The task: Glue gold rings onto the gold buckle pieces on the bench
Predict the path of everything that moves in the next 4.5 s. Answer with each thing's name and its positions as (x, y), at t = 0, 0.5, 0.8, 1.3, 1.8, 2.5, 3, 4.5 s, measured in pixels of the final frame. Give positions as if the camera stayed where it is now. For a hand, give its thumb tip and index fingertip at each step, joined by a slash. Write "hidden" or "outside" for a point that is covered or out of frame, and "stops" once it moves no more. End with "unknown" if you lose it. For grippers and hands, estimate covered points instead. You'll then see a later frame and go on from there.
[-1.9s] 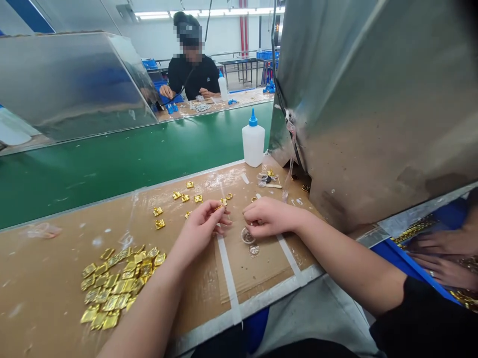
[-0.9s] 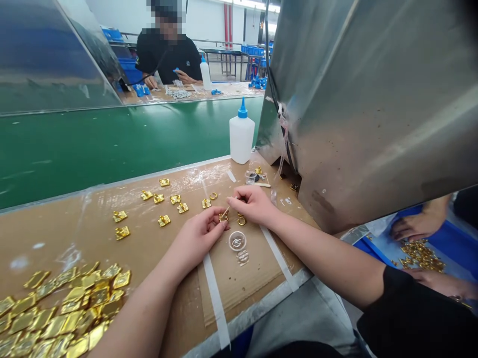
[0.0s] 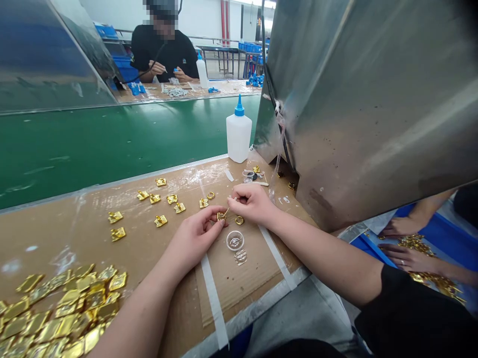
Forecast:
thin wooden glue stick: (227, 210) (237, 236) (231, 232) (231, 232) (235, 238) (226, 207) (237, 228) (231, 233)
gold rectangular buckle piece: (221, 216) (214, 211) (194, 201) (209, 206) (214, 211) (222, 217) (217, 213) (213, 212)
gold ring: (211, 195) (211, 195) (211, 195) (211, 195) (211, 195) (211, 195) (211, 195) (223, 187)
left hand: (227, 220)/(228, 211) (219, 214)/(216, 206) (197, 204)/(198, 192) (209, 210)/(210, 196) (216, 212)/(218, 200) (223, 217)/(226, 205) (219, 214)/(221, 203) (216, 209)/(217, 210)
right hand: (229, 201)/(241, 208) (230, 232)/(249, 228) (220, 203)/(229, 206) (211, 196)/(216, 194) (225, 233)/(243, 229) (223, 198)/(238, 206) (226, 217)/(244, 219) (219, 185)/(226, 192)

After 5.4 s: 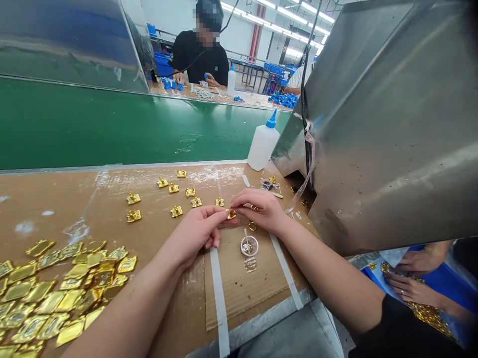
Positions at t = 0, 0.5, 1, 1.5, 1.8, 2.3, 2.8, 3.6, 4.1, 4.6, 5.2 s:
gold rectangular buckle piece: (231, 214) (231, 217) (227, 207) (232, 216) (231, 220) (233, 223) (226, 216) (147, 217) (154, 222) stops
gold ring: (232, 211) (231, 208) (229, 205) (228, 219) (227, 221) (230, 224) (225, 220) (148, 214) (154, 219) stops
left hand: (234, 211)/(231, 219) (236, 214)/(235, 218) (234, 208)/(230, 207) (240, 218)/(233, 220) (240, 222)/(235, 223) (242, 223)/(237, 219) (234, 215)/(233, 211) (169, 214)/(159, 210) (140, 238)/(137, 228) unknown
right hand: (233, 209)/(231, 210) (236, 212)/(227, 218) (235, 214)/(225, 201) (245, 227)/(237, 216) (243, 228)/(235, 220) (249, 230)/(241, 221) (248, 234)/(235, 213) (252, 197)/(240, 193) (243, 208)/(242, 209) (242, 237)/(261, 232) (245, 239)/(259, 239)

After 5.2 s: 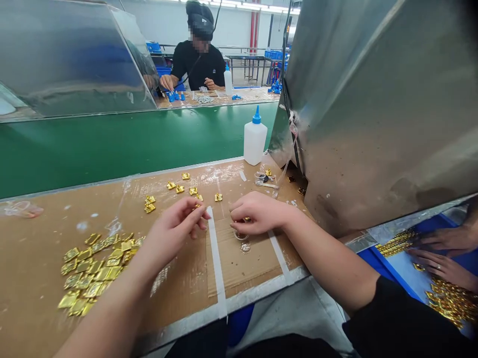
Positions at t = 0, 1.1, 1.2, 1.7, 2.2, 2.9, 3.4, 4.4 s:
thin wooden glue stick: hidden (233, 201) (233, 201) (239, 224) (236, 201) (235, 203) (241, 227) (238, 225)
gold rectangular buckle piece: (199, 202) (230, 209) (230, 210) (229, 209) (229, 210) (230, 210) (228, 208) (226, 205)
left hand: (209, 209)/(207, 212) (236, 213)/(236, 203) (237, 213)/(236, 202) (237, 212)/(236, 204) (237, 213)/(236, 204) (237, 213)/(237, 204) (237, 211)/(234, 203) (235, 207)/(232, 200)
right hand: (235, 225)/(249, 225) (233, 193)/(249, 199) (233, 193)/(249, 200) (240, 218)/(253, 215) (238, 190)/(253, 197) (236, 193)/(250, 199) (234, 223)/(253, 218) (250, 171)/(256, 182)

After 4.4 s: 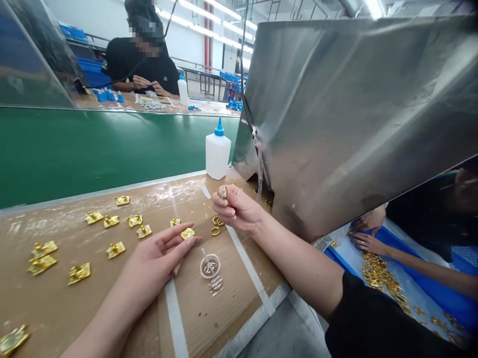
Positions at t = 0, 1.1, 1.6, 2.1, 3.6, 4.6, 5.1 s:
gold rectangular buckle piece: (187, 234) (184, 231) (186, 228) (182, 223) (171, 231) (77, 248) (83, 245)
gold ring: (223, 192) (184, 227) (184, 226) (182, 222) (168, 237) (75, 245) (80, 243)
left hand: (201, 235)/(196, 225) (195, 232)/(181, 232) (196, 230)/(184, 228) (188, 224)/(186, 221) (185, 230)/(180, 224) (76, 245)/(73, 238) outside
right hand: (219, 191)/(226, 201) (181, 230)/(186, 232) (180, 230)/(189, 233) (179, 233)/(190, 220) (182, 241)/(168, 228) (212, 217)/(217, 216) (196, 274)/(222, 255)

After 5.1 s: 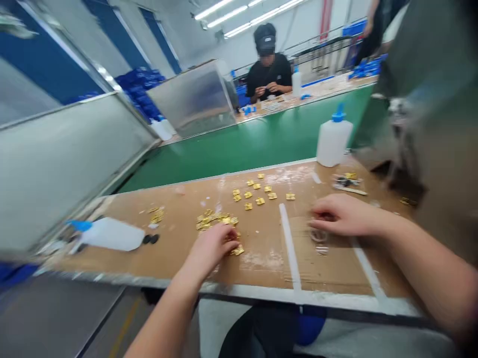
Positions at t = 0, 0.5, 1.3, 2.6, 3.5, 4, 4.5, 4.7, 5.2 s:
thin wooden glue stick: hidden hidden (320, 210) (311, 199) (315, 224) stops
gold ring: hidden hidden hidden hidden hidden (317, 186) (323, 172) (324, 172) (306, 187)
left hand: (239, 242)/(237, 241) (289, 206)/(290, 207) (310, 206)/(303, 196) (311, 206)/(304, 200) (311, 204)/(301, 198) (311, 202)/(301, 197) (312, 201)/(300, 197) (312, 202)/(301, 196) (309, 197)/(302, 191)
right hand: (311, 228)/(332, 227) (313, 229)/(331, 236) (321, 197)/(341, 202) (315, 191)/(331, 201) (312, 212)/(333, 216) (316, 186)/(318, 191) (325, 174)/(326, 175) (325, 174)/(326, 174) (308, 191)/(309, 192)

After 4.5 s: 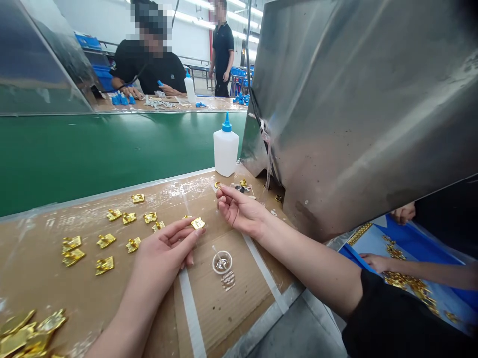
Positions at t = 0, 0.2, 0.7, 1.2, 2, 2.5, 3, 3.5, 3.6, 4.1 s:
gold rectangular buckle piece: (198, 223) (197, 222) (193, 220) (191, 221) (196, 229) (193, 237) (198, 244) (196, 247) (195, 247) (196, 240)
gold ring: (217, 186) (218, 186) (197, 211) (191, 218) (196, 226) (188, 240) (195, 251) (191, 255) (190, 253) (190, 246)
left hand: (207, 227)/(197, 220) (208, 228)/(197, 219) (202, 224)/(196, 214) (199, 227)/(195, 215) (199, 232)/(194, 231) (193, 236)/(185, 240) (200, 244)/(192, 242) (203, 251)/(203, 248) (202, 250)/(203, 248) (195, 242)/(199, 240)
right hand: (220, 187)/(220, 188) (219, 187)/(219, 188) (199, 217)/(202, 216) (194, 224)/(196, 221) (200, 242)/(200, 241) (207, 251)/(190, 239) (209, 256)/(196, 247) (208, 252)/(193, 250) (207, 250)/(191, 248) (206, 241)/(187, 237)

